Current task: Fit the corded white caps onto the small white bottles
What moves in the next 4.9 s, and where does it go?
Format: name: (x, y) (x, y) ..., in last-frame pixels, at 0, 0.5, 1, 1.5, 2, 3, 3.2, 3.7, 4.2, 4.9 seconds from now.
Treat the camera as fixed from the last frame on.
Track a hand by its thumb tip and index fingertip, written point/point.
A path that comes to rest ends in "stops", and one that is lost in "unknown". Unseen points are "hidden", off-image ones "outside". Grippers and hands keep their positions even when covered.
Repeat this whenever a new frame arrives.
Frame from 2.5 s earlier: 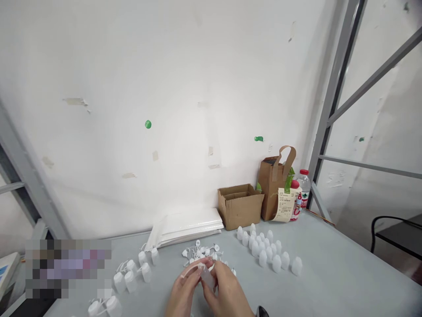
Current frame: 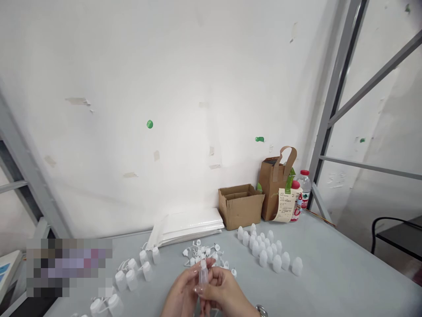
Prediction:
left hand: (199, 266)/(209, 261) (199, 268)/(209, 261) (197, 264)/(208, 260) (200, 266)/(207, 260) (198, 263)/(204, 256) (198, 266)/(207, 260) (200, 273)/(208, 259) (204, 266)/(206, 254) stops
right hand: (196, 288)/(205, 288) (204, 286)/(199, 294) (209, 278)/(197, 290) (209, 285)/(197, 298) (198, 282)/(207, 278) (199, 280)/(209, 282) (199, 278)/(207, 281) (199, 283)/(201, 272) (197, 282)/(199, 275) (200, 283)/(200, 278)

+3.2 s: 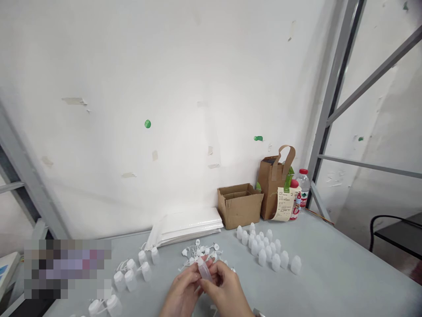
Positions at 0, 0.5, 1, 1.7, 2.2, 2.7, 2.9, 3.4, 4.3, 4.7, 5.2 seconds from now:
left hand: (199, 272)/(207, 259) (203, 266)/(205, 253) (195, 264)/(204, 252) (196, 269)/(205, 254) (195, 268)/(205, 254) (193, 266)/(204, 258) stops
right hand: (198, 278)/(206, 280) (198, 283)/(200, 272) (196, 281)/(198, 275) (199, 282)/(199, 278) (199, 282)/(199, 280) (199, 280)/(201, 282) (199, 281)/(200, 284) (196, 282)/(198, 281) (198, 284)/(199, 284) (195, 282)/(201, 279) (206, 278)/(208, 279)

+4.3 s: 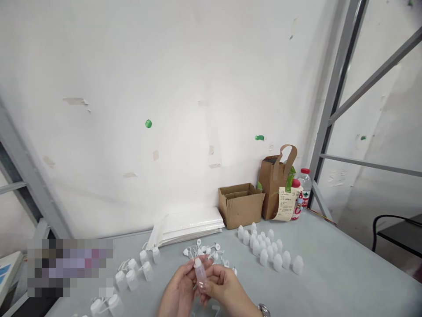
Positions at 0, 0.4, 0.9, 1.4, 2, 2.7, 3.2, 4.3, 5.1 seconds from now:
small translucent white bottle: (200, 275) (202, 273) (208, 270) (206, 275) (202, 276) (203, 277) (202, 278) (201, 278) (201, 273)
left hand: (194, 260)/(205, 255) (194, 263)/(203, 256) (194, 264)/(204, 253) (196, 265)/(205, 259) (201, 264)/(206, 264) (199, 263)/(207, 259) (198, 265)/(205, 258) (192, 267)/(205, 259) (199, 260)/(205, 263)
right hand: (199, 284)/(200, 284) (197, 282)/(202, 279) (207, 278)/(210, 279) (204, 283)/(205, 282) (195, 287)/(202, 284) (205, 276)/(201, 288) (205, 280)/(202, 290) (203, 283)/(198, 285) (202, 278)/(201, 280)

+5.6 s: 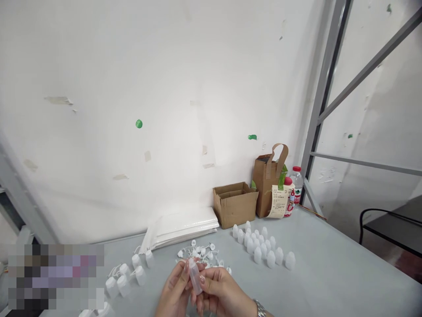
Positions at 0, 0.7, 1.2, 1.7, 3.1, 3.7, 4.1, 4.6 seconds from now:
left hand: (190, 263)/(196, 262) (194, 263)/(201, 264) (192, 263)/(202, 259) (192, 267)/(200, 255) (196, 268)/(202, 260) (193, 269)/(202, 258) stops
right hand: (200, 278)/(194, 292) (201, 280)/(195, 292) (196, 289)/(190, 292) (190, 288)/(202, 279) (191, 295)/(190, 284) (195, 290)/(194, 284) (191, 293)/(190, 283) (189, 290)/(191, 283)

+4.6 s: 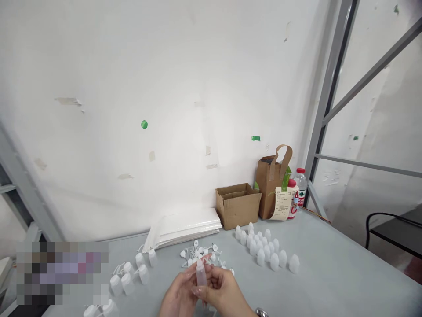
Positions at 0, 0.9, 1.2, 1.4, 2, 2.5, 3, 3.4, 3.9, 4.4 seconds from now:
small translucent white bottle: (201, 276) (207, 264) (224, 241) (222, 243) (201, 276) (203, 277) (204, 275) (201, 274) (204, 264) (206, 263)
left hand: (194, 271)/(207, 258) (196, 262)/(198, 251) outside/(211, 296) (226, 316)/outside (190, 260)/(190, 258) (194, 263)/(193, 261) (191, 261)/(192, 260) (191, 261)/(191, 263) (197, 268)/(198, 273) (191, 259)/(194, 256)
right hand: (192, 290)/(194, 283) (204, 275)/(210, 276) (216, 246)/(225, 253) (216, 248)/(223, 253) (199, 290)/(200, 287) (204, 287)/(202, 284) (210, 255)/(201, 285) (205, 267)/(203, 284) (210, 257)/(207, 273) (207, 264)/(208, 267)

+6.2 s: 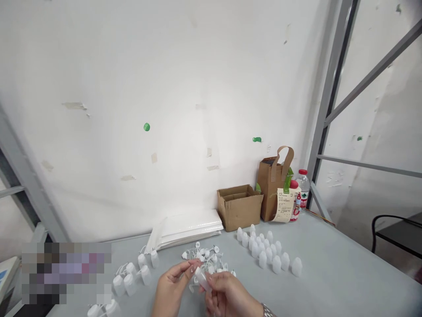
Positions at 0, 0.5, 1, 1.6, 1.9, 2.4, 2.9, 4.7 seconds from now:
small translucent white bottle: (203, 280) (202, 277) (202, 277) (204, 273) (203, 274) (203, 275) (201, 277) (126, 307)
corded white cap: (198, 272) (194, 270) (194, 270) (196, 268) (195, 269) (195, 270) (194, 271) (125, 298)
left hand: (196, 265)/(199, 264) (186, 251)/(196, 251) (184, 258)/(187, 252) (188, 257)/(193, 254) (188, 257)/(193, 255) (193, 260)/(199, 261) (189, 257)/(196, 258) (204, 281)/(209, 273)
right hand: (207, 272)/(202, 293) (207, 270)/(201, 290) (208, 271)/(201, 290) (209, 269)/(204, 286) (210, 270)/(204, 287) (206, 275)/(204, 292) (207, 276)/(199, 289) (169, 300)/(168, 284)

